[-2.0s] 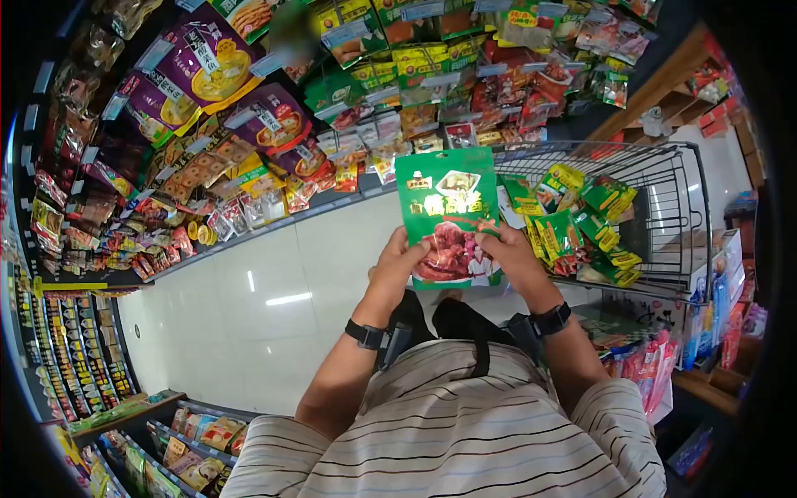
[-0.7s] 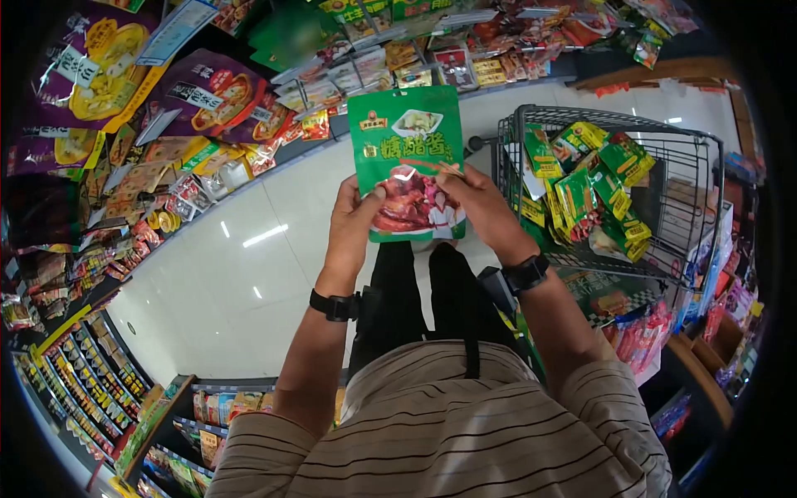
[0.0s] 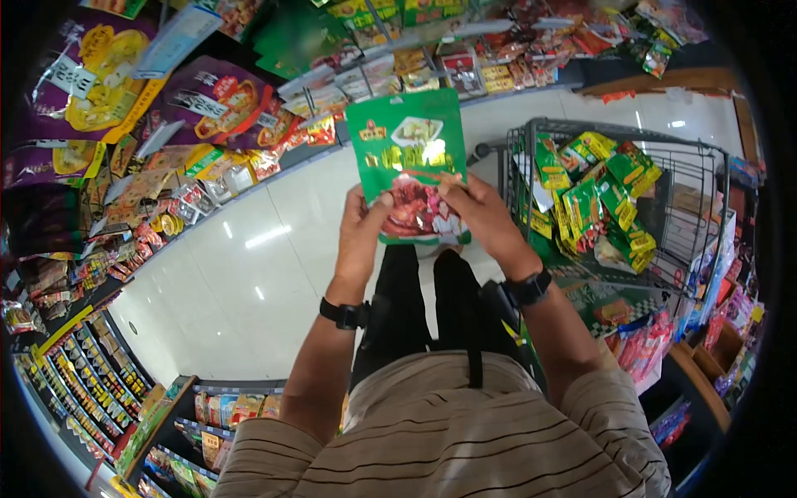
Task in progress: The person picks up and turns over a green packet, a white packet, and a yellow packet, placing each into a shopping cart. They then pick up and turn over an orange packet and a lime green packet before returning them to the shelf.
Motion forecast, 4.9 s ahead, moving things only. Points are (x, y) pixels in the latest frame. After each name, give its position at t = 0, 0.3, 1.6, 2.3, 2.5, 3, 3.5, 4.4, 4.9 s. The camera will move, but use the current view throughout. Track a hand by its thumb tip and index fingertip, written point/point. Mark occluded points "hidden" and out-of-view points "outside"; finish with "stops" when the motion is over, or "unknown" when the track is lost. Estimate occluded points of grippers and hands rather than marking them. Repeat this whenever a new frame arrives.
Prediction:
green sweet-and-sour sauce pouch: (410, 167) (386, 181) (346, 187) (341, 191) (340, 192) (336, 189) (333, 184) (352, 179) (350, 153)
left hand: (388, 197)/(381, 183) (374, 189)/(400, 176) (349, 204)/(398, 192) (340, 206)/(391, 201) (339, 205)/(388, 197) (337, 200)/(385, 191) (346, 205)/(381, 188) (343, 193)/(350, 171) (323, 165)/(331, 165)
right hand: (444, 190)/(435, 189) (405, 233)/(401, 193) (385, 290)/(371, 274) (378, 285)/(367, 270) (376, 282)/(364, 268) (372, 272)/(360, 259) (368, 258)/(355, 247) (362, 198)/(355, 175) (373, 141)/(367, 145)

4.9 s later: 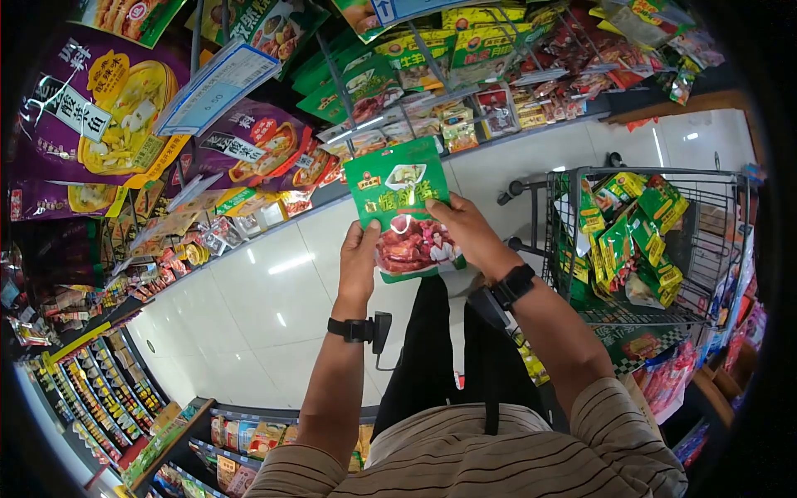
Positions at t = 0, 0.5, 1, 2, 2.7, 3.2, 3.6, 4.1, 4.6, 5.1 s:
green sweet-and-sour sauce pouch: (403, 210) (375, 153) (367, 143) (366, 144) (366, 139) (353, 108) (362, 89) (350, 87) stops
left hand: (375, 223)/(382, 222) (353, 178)/(359, 178) (345, 169)/(351, 169) (345, 160)/(351, 164) (335, 130)/(335, 130) (321, 102)/(333, 102) (324, 100)/(320, 94) (360, 172)/(356, 162) (520, 295)/(507, 290) (573, 305)/(557, 301)
right hand: (429, 200)/(421, 202) (405, 151)/(398, 150) (399, 141)/(392, 139) (397, 127)/(394, 134) (398, 122)/(396, 127) (392, 104)/(401, 97) (430, 183)/(429, 173) (506, 264)/(498, 268) (591, 297)/(581, 297) (674, 292)/(670, 288)

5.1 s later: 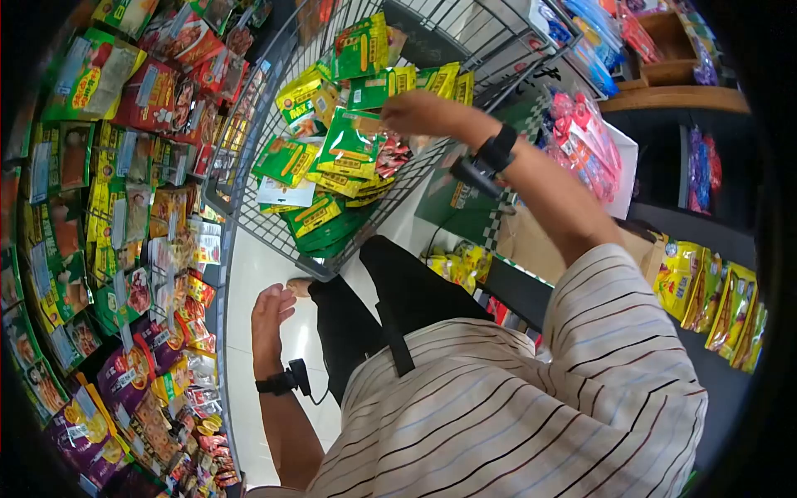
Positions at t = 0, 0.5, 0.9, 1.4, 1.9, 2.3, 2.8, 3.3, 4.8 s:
white frying-mix pouch: (419, 137) (419, 137) (420, 135) (412, 129) (369, 59) (297, 211) (220, 366) (180, 381) (168, 372)
left hand: (274, 290)/(282, 288) (274, 296)/(283, 295) (270, 294)/(281, 294) (270, 299)/(281, 299) (260, 299)/(270, 295) (240, 306)/(205, 276) (196, 388)/(202, 365) (164, 416)/(163, 394) (182, 420)/(173, 399)
right hand: (387, 125)/(388, 124) (441, 135)/(443, 132) (446, 141)/(445, 136) (427, 121)/(427, 114) (384, 51)/(393, 55) (288, 215)/(302, 204) (158, 381)/(172, 366) (182, 396)/(189, 389) (171, 393)/(180, 369)

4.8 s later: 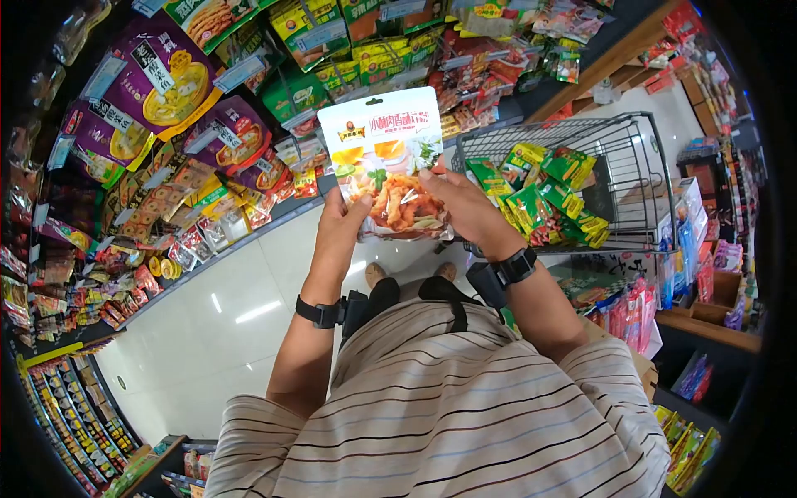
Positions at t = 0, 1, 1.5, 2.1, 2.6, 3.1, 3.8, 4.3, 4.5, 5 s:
white frying-mix pouch: (389, 166) (332, 183) (339, 197) (374, 172) (371, 174) (370, 172) (379, 192) (386, 219) (377, 211) (385, 182)
left hand: (370, 195)/(362, 180) (323, 171)/(360, 152) (322, 182)/(365, 160) (329, 205)/(347, 193) (345, 213)/(347, 190) (343, 211)/(346, 190) (360, 222)/(360, 205) (368, 236)/(368, 229) (368, 232)/(363, 222) (396, 233)/(388, 206)
right hand: (426, 171)/(415, 175) (380, 219)/(360, 192) (396, 175)/(395, 177) (418, 159)/(412, 164) (414, 167)/(401, 162) (405, 188)/(392, 173) (408, 195)/(399, 190) (410, 218)/(402, 220) (412, 220)/(411, 221) (384, 195)/(376, 202)

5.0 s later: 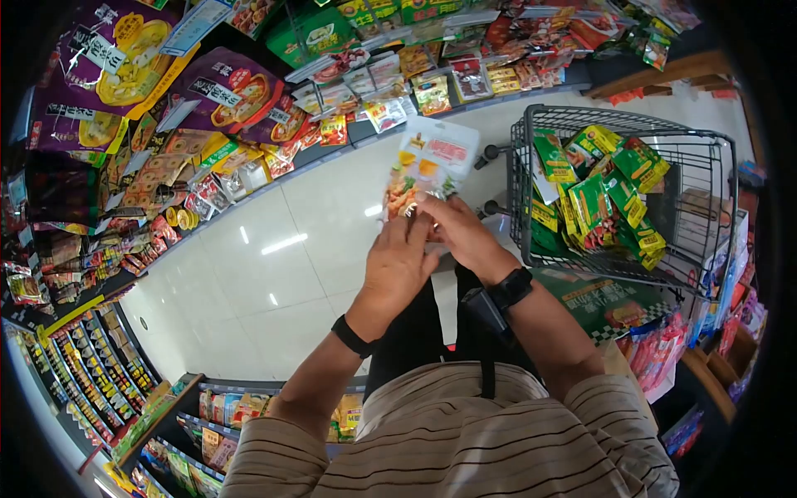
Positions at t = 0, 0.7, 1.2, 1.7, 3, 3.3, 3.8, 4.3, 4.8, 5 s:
white frying-mix pouch: (427, 172) (373, 193) (352, 185) (345, 172) (346, 160) (350, 164) (344, 158) (337, 134) (334, 129) (332, 122)
left hand: (434, 245)/(428, 210) (348, 195)/(358, 191) (326, 186)/(337, 184) (321, 176)/(332, 173) (321, 160)/(333, 161) (325, 164)/(336, 165) (322, 157)/(333, 158) (316, 136)/(324, 138) (313, 128)/(323, 130) (312, 127)/(321, 129)
right hand: (424, 197)/(412, 196) (397, 199)/(389, 202) (383, 195)/(379, 195) (374, 182)/(371, 182) (366, 148)/(363, 151) (366, 150)/(364, 153) (357, 141)/(359, 147) (348, 121)/(363, 121) (349, 112)/(357, 120) (347, 111)/(354, 120)

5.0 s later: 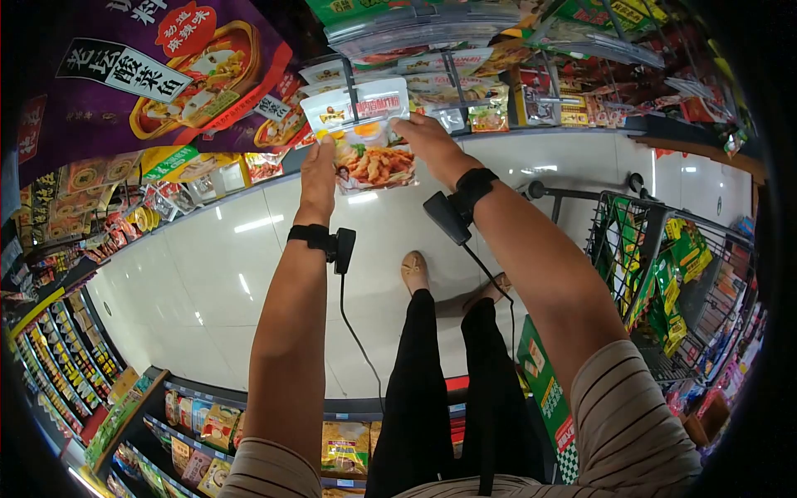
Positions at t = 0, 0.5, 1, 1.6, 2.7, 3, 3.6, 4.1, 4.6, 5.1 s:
white frying-mix pouch: (365, 134) (365, 106) (377, 92) (384, 85) hidden hidden hidden hidden hidden hidden
left hand: (328, 136)/(342, 140) (314, 96)/(331, 99) (329, 60)/(349, 68) (309, 62)/(333, 60) (627, 321)/(601, 306) (731, 341)/(719, 327) (703, 355)/(690, 348) (690, 341)/(676, 335) (677, 337)/(663, 334) (670, 333)/(657, 330)
right hand: (393, 119)/(399, 135) (392, 114)/(403, 112) (417, 110)/(412, 108) (449, 127)/(447, 112) (693, 364)/(686, 355) (705, 362)/(700, 353) (665, 319)/(664, 325) (658, 309)/(653, 302) (647, 329)/(639, 323) (650, 315)/(644, 307)

